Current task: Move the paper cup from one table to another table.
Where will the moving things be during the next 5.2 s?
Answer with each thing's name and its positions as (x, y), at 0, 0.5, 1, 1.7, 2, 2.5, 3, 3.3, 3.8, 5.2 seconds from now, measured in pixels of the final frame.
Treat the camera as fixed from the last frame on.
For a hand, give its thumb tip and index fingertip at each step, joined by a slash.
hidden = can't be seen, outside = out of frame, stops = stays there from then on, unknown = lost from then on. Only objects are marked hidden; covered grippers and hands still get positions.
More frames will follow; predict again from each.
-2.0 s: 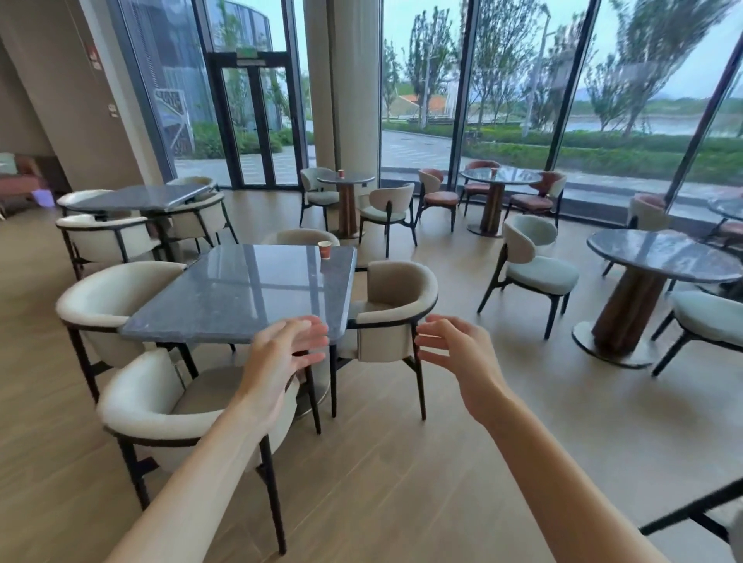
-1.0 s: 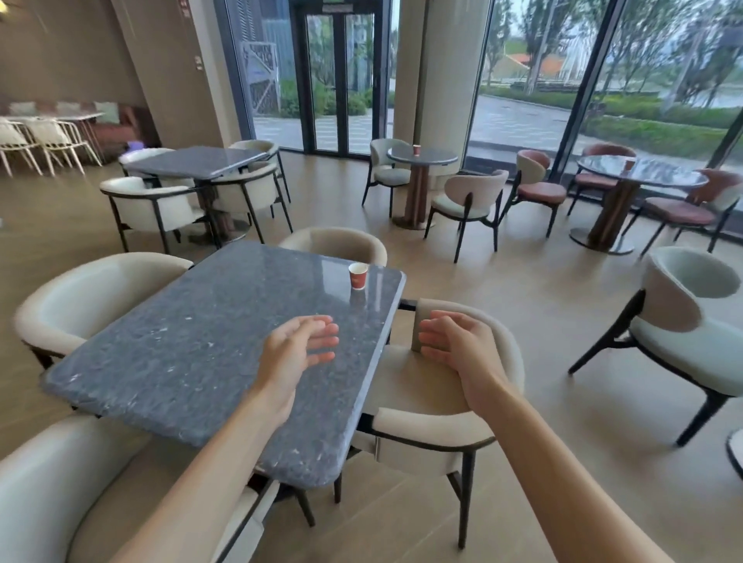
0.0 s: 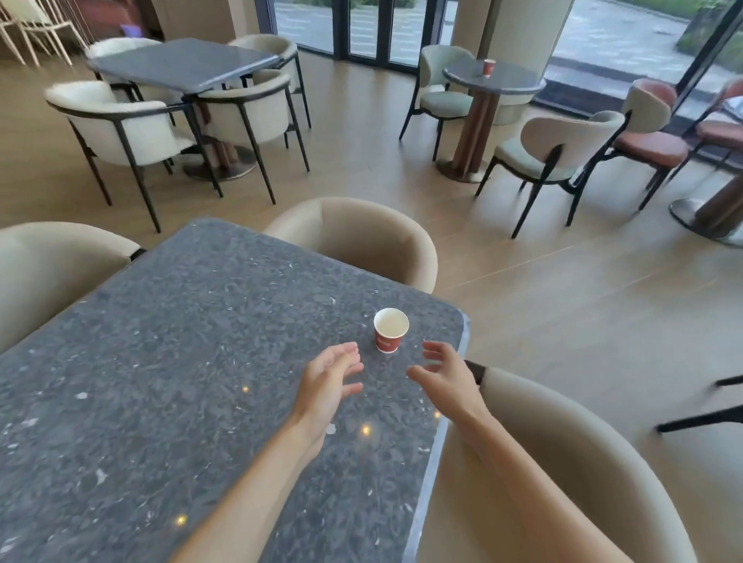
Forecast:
red paper cup: (390, 331) (390, 330) (409, 344) outside hidden hidden hidden hidden hidden hidden
left hand: (350, 356)/(359, 348) (376, 324)/(368, 317) (389, 335)/(398, 330) outside unknown
right hand: (408, 367)/(423, 342) (385, 346)/(408, 310) (395, 350)/(419, 325) outside unknown

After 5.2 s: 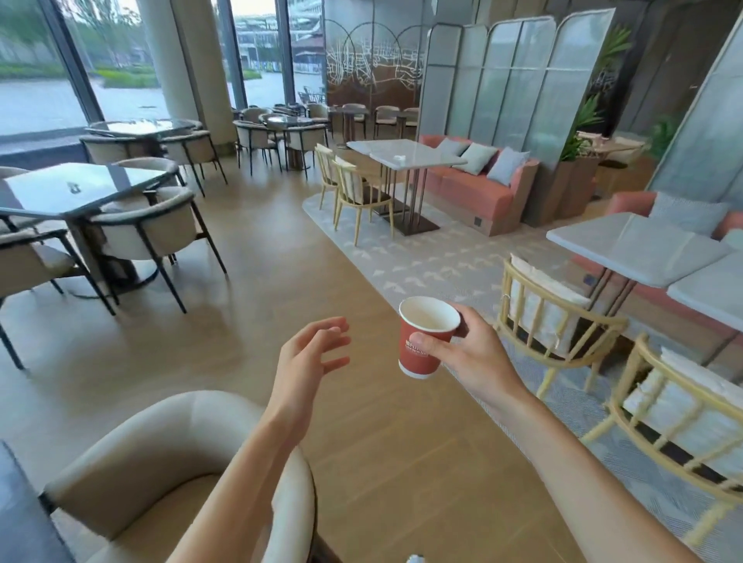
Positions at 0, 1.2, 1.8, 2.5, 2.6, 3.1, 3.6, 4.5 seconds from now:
red paper cup: (425, 335) (275, 155) (286, 133) (278, 118) (275, 115) (269, 108) (263, 104) (275, 104)
left hand: (329, 335)/(347, 326) (253, 154)/(259, 151) (270, 131)/(274, 130) (265, 116)/(269, 115) (263, 113)/(266, 111) (257, 106)/(260, 104) (249, 101)/(252, 100) (263, 102)/(266, 101)
right hand: (412, 341)/(430, 309) (269, 155)/(276, 148) (281, 132)/(287, 128) (275, 117)/(279, 114) (272, 113)/(277, 111) (267, 107)/(271, 105) (261, 104)/(264, 102) (272, 105)/(277, 103)

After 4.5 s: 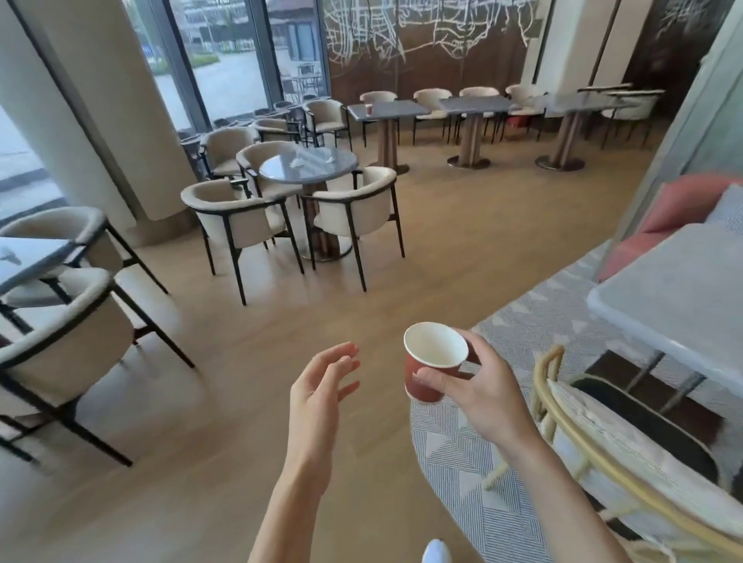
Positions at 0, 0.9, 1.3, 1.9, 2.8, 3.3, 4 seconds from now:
red paper cup: (432, 361) (439, 174) (453, 140) (478, 109) (452, 90) (436, 77) (409, 72)
left hand: (342, 364)/(359, 349) (408, 163)/(413, 158) (433, 133)/(438, 130) (465, 103)/(467, 102) (443, 88)/(446, 86) (427, 77)/(429, 76) (403, 71)/(404, 70)
right hand: (419, 377)/(439, 335) (433, 175)/(443, 163) (447, 141)/(457, 132) (475, 112)/(480, 104) (450, 92)/(455, 87) (433, 81)/(436, 76) (407, 76)/(409, 73)

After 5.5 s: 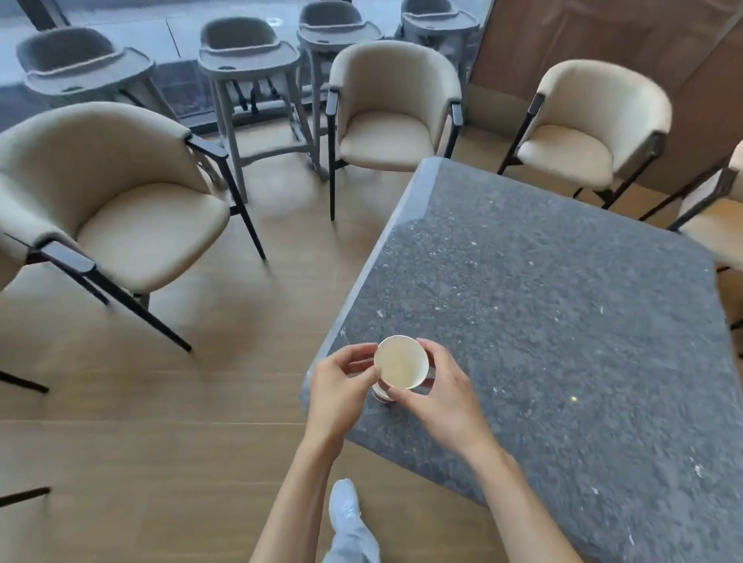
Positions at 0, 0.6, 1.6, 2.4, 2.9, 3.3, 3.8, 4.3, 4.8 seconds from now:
red paper cup: (399, 367) (393, 375) (426, 403) hidden hidden hidden hidden hidden hidden
left hand: (376, 372)/(379, 350) (378, 394)/(376, 367) (141, 554)/(155, 518) unknown
right hand: (386, 390)/(412, 342) (387, 394)/(405, 357) (295, 393)/(284, 355) unknown

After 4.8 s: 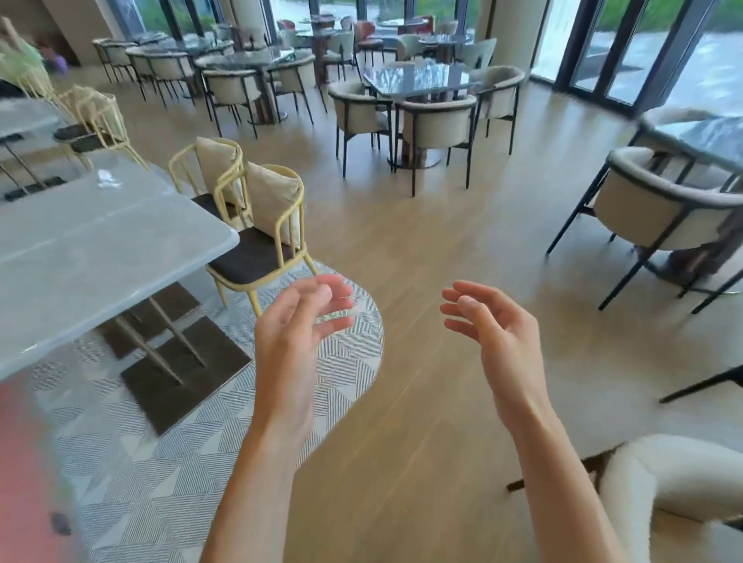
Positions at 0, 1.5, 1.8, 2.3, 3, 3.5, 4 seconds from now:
left hand: (320, 295)/(343, 289) (400, 63)/(406, 61) (393, 67)/(398, 65) (377, 44)/(381, 43) (356, 23)/(358, 23) (327, 35)/(330, 33) (307, 24)/(310, 23)
right hand: (463, 301)/(452, 287) (438, 69)/(434, 66) (427, 71)/(423, 69) (402, 46)/(399, 44) (369, 28)/(366, 27) (342, 35)/(339, 35) (321, 25)/(319, 25)

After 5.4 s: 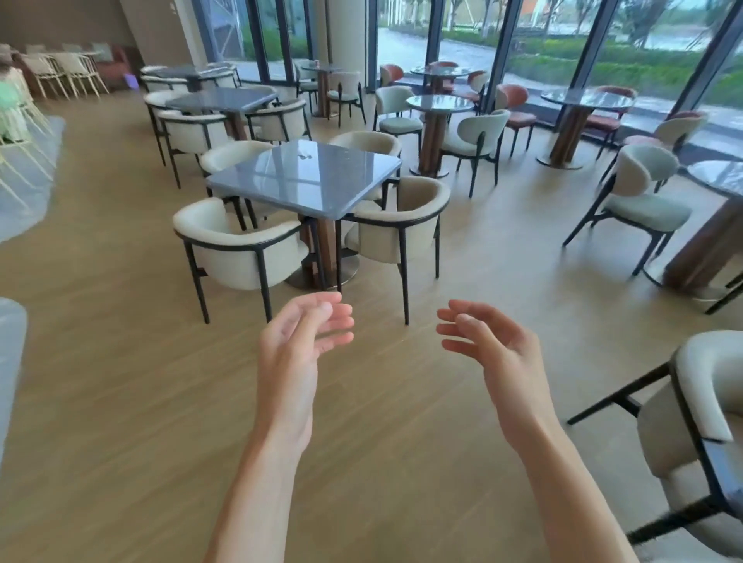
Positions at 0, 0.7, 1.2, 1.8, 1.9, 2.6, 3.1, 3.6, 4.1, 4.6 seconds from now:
left hand: (323, 311)/(342, 304) (496, 73)/(505, 73) (514, 36)/(520, 35) (542, 36)/(546, 39) (542, 33)/(545, 35) (511, 30)/(515, 29) (493, 28)/(496, 28) (462, 21)/(465, 21) (416, 18)/(419, 18) (384, 23)/(386, 23)
right hand: (464, 318)/(450, 307) (560, 78)/(551, 76) (559, 46)/(553, 41) (575, 47)/(571, 44) (570, 42)/(566, 40) (530, 36)/(527, 34) (508, 32)/(506, 30) (475, 26)/(473, 24) (426, 20)/(424, 18) (390, 26)/(389, 24)

